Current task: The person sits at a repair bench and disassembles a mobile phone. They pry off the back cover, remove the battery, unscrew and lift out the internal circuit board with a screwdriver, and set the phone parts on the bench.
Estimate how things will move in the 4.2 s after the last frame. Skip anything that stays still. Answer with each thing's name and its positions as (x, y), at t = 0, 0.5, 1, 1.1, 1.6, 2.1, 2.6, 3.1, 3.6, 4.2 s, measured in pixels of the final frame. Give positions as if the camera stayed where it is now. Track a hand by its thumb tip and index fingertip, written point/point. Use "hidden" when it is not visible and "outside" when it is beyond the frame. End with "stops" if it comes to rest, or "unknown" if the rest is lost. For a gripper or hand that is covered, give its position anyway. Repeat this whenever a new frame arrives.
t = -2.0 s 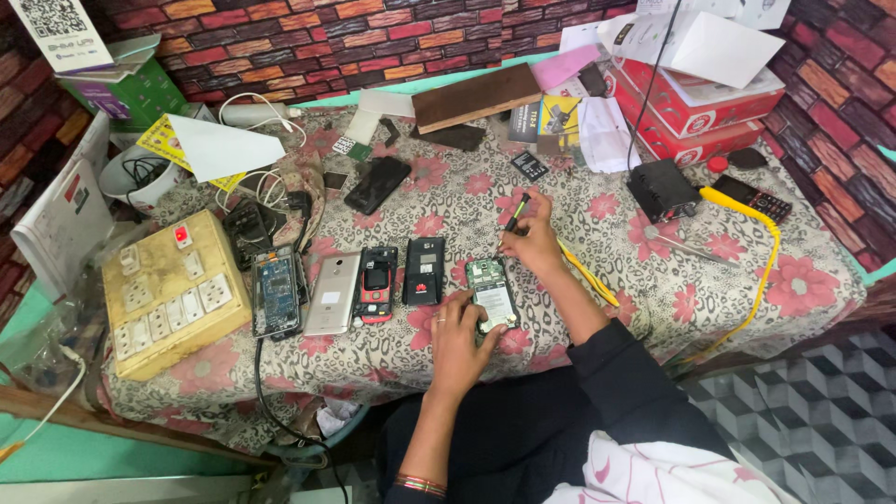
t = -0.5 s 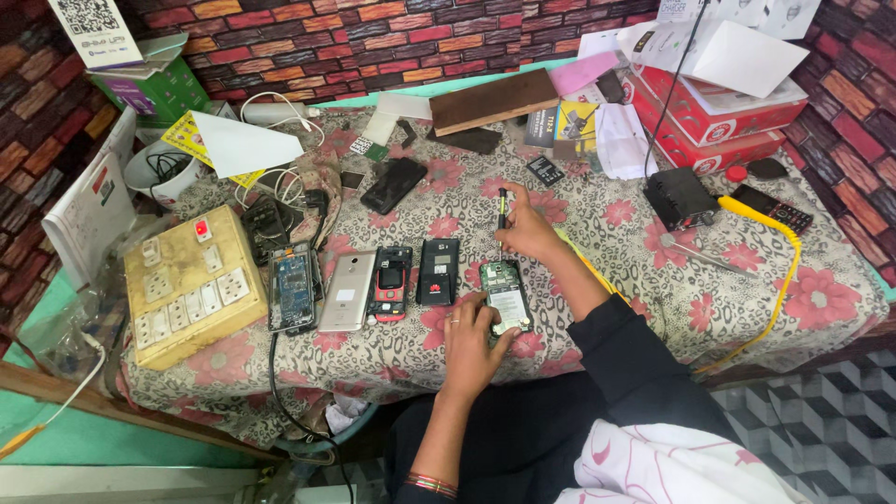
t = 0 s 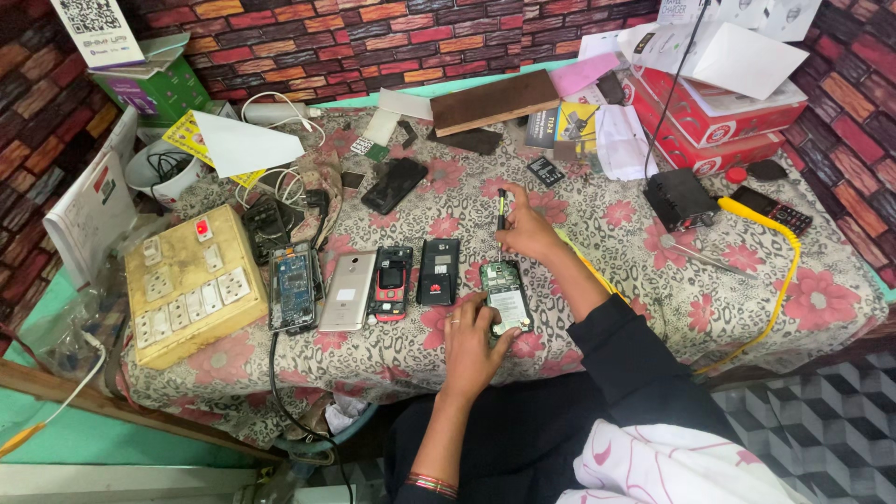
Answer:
black and green screwdriver: (501, 211) (505, 217) (541, 239) (551, 251) (551, 295) (529, 334) hidden hidden hidden hidden
left hand: (518, 331)/(494, 320) (519, 331)/(495, 320) (514, 334)/(494, 318) (508, 335)/(495, 317) (500, 334)/(493, 316) (500, 337)/(493, 316) (503, 333)/(493, 310) (500, 332)/(491, 308) (502, 330)/(492, 310) (501, 318)/(490, 302)
right hand: (496, 237)/(503, 186) (498, 237)/(511, 184) (529, 247)/(564, 218) (537, 258)/(575, 235) (536, 299)/(538, 289) (535, 335)/(514, 323) (534, 339)/(512, 319) (506, 345)/(503, 308) (507, 342)/(503, 311) (517, 337)/(508, 306)

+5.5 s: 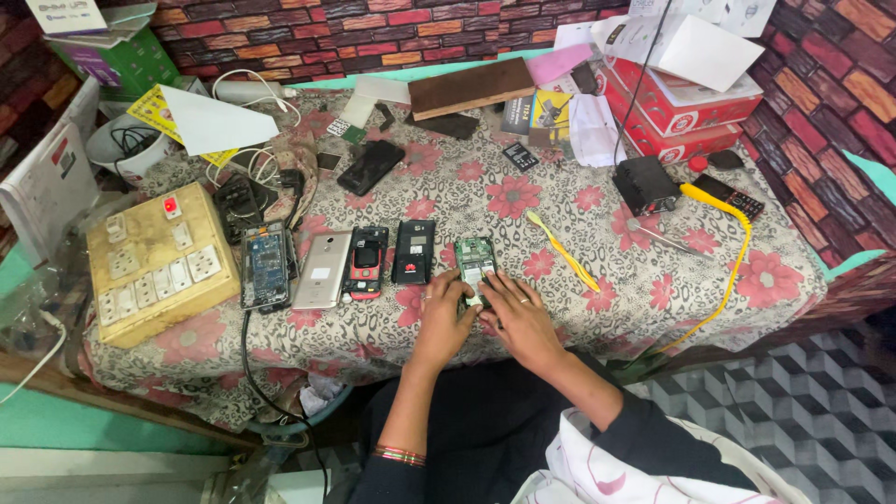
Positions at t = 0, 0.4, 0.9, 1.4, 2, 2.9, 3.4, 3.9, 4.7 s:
black and green screwdriver: hidden (547, 258) (534, 260) (530, 264) (515, 263) (517, 259) (507, 258) (509, 250) (507, 241)
opened phone with green circuit board: (477, 272) (479, 282) (480, 295) (482, 300) (483, 298) (483, 298) (481, 296) (483, 295) (482, 288)
left hand: (478, 309)/(468, 294) (483, 323)/(467, 303) (480, 339)/(466, 319) (478, 346)/(470, 322) (479, 344)/(471, 323) (480, 343)/(472, 321) (479, 342)/(471, 320) (479, 340)/(471, 318) (483, 334)/(474, 313)
right hand: (486, 316)/(483, 284) (541, 260)/(559, 242) (516, 274)/(542, 247) (522, 284)/(551, 254) (510, 282)/(530, 252) (508, 275)/(530, 243) (502, 277)/(518, 245) (506, 269)/(515, 236) (500, 261)/(514, 225)

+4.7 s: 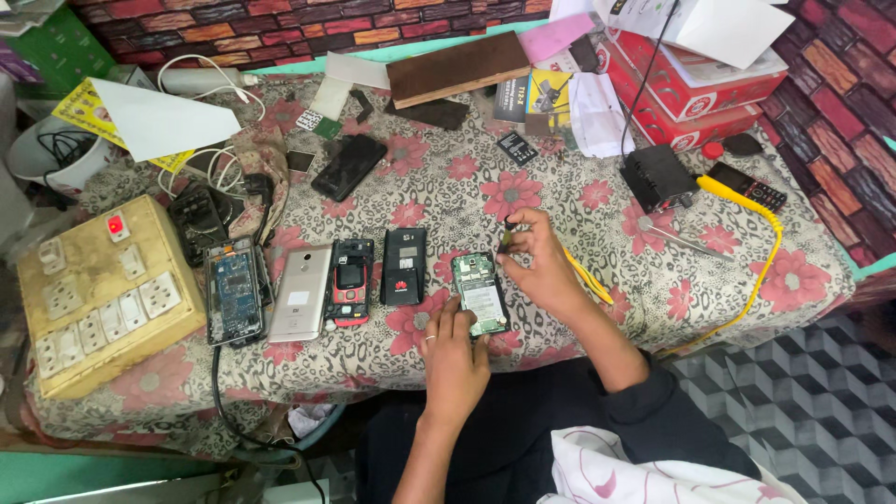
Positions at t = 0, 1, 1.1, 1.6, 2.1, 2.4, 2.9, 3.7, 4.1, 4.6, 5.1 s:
black and green screwdriver: (505, 241) (503, 239) (503, 238) (500, 237) (500, 235) (499, 236) (498, 233) (499, 258) (492, 249) stops
right hand: (499, 262)/(512, 223) (501, 259)/(512, 219) (500, 259)/(512, 218) (499, 258)/(507, 216) (495, 258)/(506, 214) (493, 258)/(507, 216) (496, 257)/(502, 211) (496, 275)/(500, 268) (497, 281)/(502, 268) (497, 271)/(503, 264) (498, 274)/(503, 259)

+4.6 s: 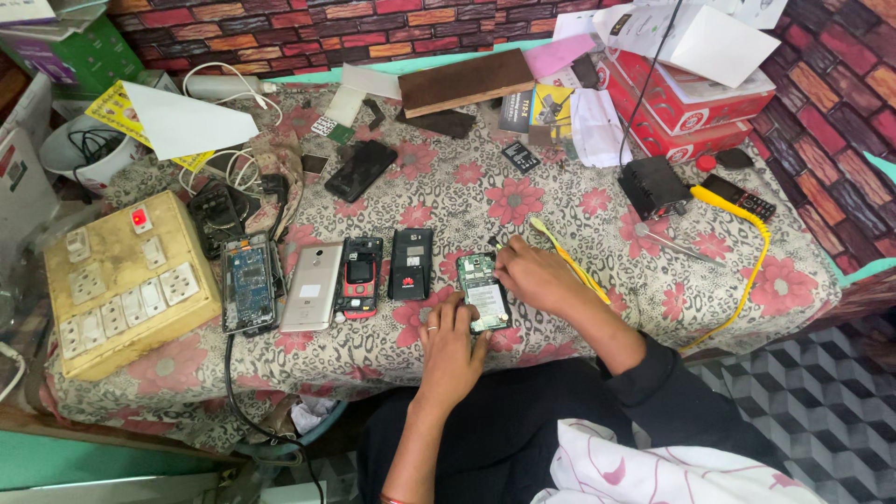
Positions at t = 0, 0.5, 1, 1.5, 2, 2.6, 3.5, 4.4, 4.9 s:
black and green screwdriver: (498, 248) (492, 250) (514, 213) (490, 243) (485, 240) (514, 254) (509, 253) stops
left hand: (488, 335)/(474, 315) (489, 335)/(475, 314) (488, 335)/(475, 316) (484, 332)/(474, 313) (485, 329)/(476, 314) (489, 325)/(482, 308) (471, 273)/(463, 263) (461, 263)/(467, 266) (467, 265)/(466, 269)
right hand: (499, 276)/(504, 268) (500, 278)/(505, 265) (523, 242)/(518, 235) (492, 284)/(481, 248) (490, 282)/(482, 249) (504, 266)/(499, 247) (501, 263)/(494, 241) (500, 264)/(491, 244) (497, 266)/(488, 246)

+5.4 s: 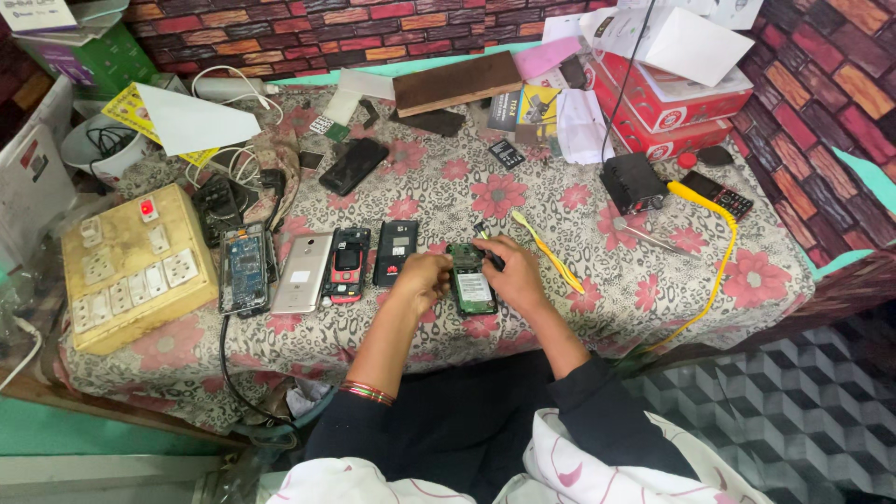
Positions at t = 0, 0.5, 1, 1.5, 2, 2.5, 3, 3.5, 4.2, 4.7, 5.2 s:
black and green screwdriver: (490, 251) (489, 250) (512, 235) (510, 240) (510, 242) (511, 242) (522, 239) (538, 231) (524, 229) (493, 222) (494, 222)
opened phone with green circuit board: (470, 279) (471, 281) (459, 261) (459, 267) (461, 267) (462, 268) (463, 265) (466, 271) stops
left hand: (457, 254)/(456, 258) (461, 270)/(454, 242) (456, 256)/(446, 230) (451, 265)/(448, 241) (451, 267)/(449, 246) (452, 267)/(451, 245) (452, 266)/(443, 237) (457, 265)/(437, 238) (459, 276)/(458, 254) stops
right hand: (484, 264)/(475, 241) (484, 261)/(474, 238) (503, 250)/(501, 209) (504, 258)/(498, 224) (505, 260)/(498, 228) (507, 260)/(499, 229) (514, 252)/(537, 209) (521, 247)/(566, 208) (509, 246)/(542, 212) (486, 235)/(507, 204) (485, 234)/(505, 203)

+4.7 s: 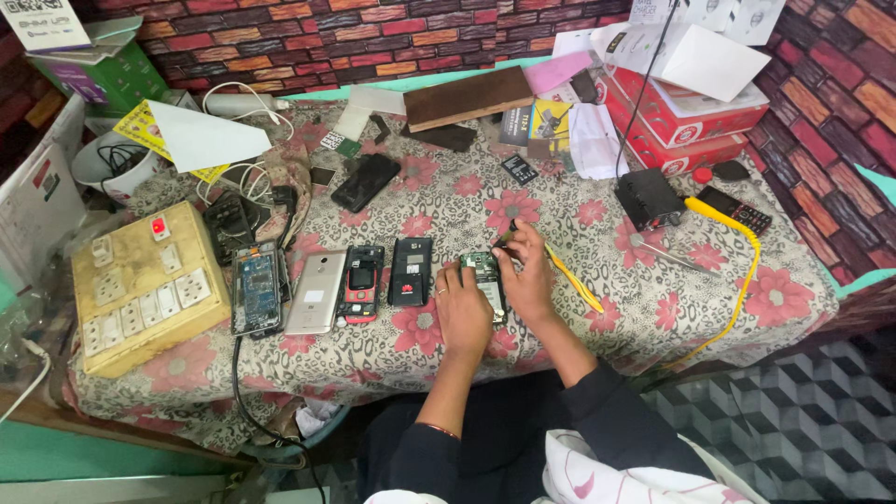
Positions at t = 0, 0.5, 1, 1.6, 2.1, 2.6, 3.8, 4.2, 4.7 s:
black and green screwdriver: (505, 237) (506, 237) (495, 231) (487, 224) stops
right hand: (497, 250)/(519, 218) (497, 249)/(518, 217) (485, 243)/(504, 210) (483, 242)/(487, 203) (482, 236)/(488, 199) (486, 236)/(487, 204) (483, 236)/(486, 204) (487, 234)/(491, 201) (486, 236)/(494, 201)

